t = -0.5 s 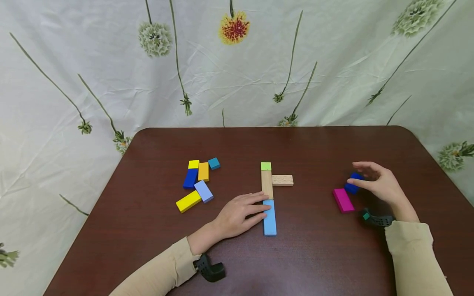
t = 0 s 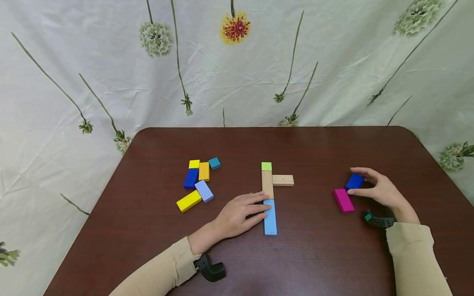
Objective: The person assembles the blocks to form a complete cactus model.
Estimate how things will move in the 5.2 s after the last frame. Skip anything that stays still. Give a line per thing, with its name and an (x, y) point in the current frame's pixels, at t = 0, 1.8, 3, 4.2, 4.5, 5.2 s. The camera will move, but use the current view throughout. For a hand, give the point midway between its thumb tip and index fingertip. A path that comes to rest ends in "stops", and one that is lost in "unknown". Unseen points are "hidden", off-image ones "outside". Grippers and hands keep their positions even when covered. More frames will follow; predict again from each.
dark blue rectangular block: (355, 183) (329, 156) (298, 162) (295, 164) (293, 164) (290, 166)
right hand: (341, 179) (319, 154) (288, 160) (288, 160) (285, 161) (283, 163)

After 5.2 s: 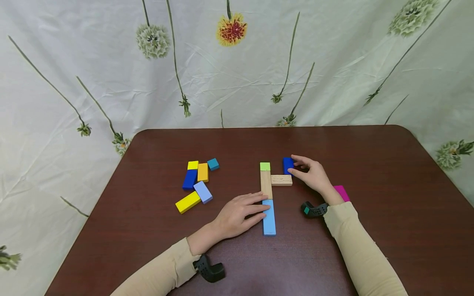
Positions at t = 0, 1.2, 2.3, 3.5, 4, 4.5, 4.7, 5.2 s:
magenta rectangular block: (342, 194) (342, 194) (342, 194) (340, 194) (336, 184) (328, 173) (322, 167) (306, 157)
right hand: (281, 163) (308, 162) (323, 187) (328, 191) (327, 182) (320, 173) (314, 167) (297, 156)

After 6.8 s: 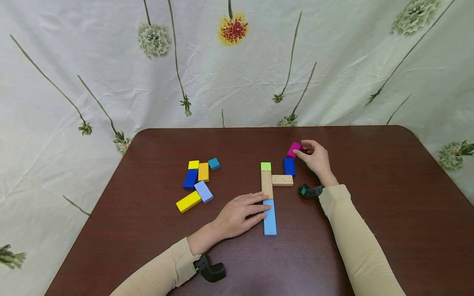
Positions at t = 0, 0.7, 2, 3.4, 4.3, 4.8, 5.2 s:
right hand: (288, 146) (282, 146) (280, 147) (288, 143) (288, 163) (269, 202) (262, 219)

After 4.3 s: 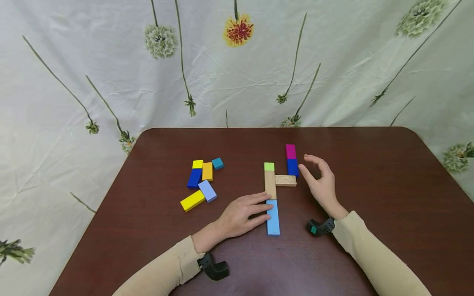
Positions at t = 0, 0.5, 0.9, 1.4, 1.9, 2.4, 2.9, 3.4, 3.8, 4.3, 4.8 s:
long yellow block: (193, 201) (193, 201) (193, 201) (193, 201) (192, 200) (192, 193) (219, 174) (246, 153) (256, 143) (263, 145) (262, 150)
left hand: (262, 212) (248, 198) (220, 193) (189, 195) (185, 201) (184, 193) (211, 173) (237, 151) (247, 141) (254, 143) (253, 148)
right hand: (292, 163) (272, 202) (265, 219) stops

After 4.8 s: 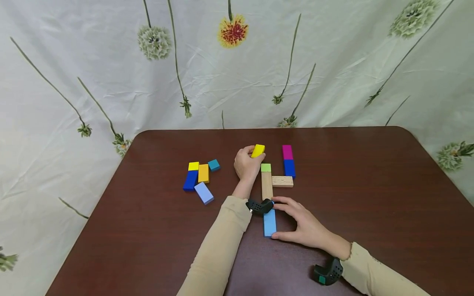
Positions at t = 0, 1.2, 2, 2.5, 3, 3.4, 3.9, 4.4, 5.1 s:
left hand: (249, 149) (252, 151) (255, 152) (252, 149) (236, 140) (216, 147) (197, 158) (195, 166) (197, 170)

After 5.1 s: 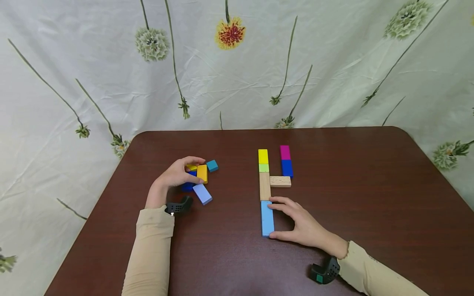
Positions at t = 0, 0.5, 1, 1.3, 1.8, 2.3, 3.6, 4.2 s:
orange rectangular block: (202, 173) (203, 173) (204, 172) (207, 166) (229, 151) (250, 141) (258, 137) (262, 142)
left hand: (195, 171) (196, 171) (199, 170) (200, 163) (223, 150) (243, 139) (252, 136) (251, 137)

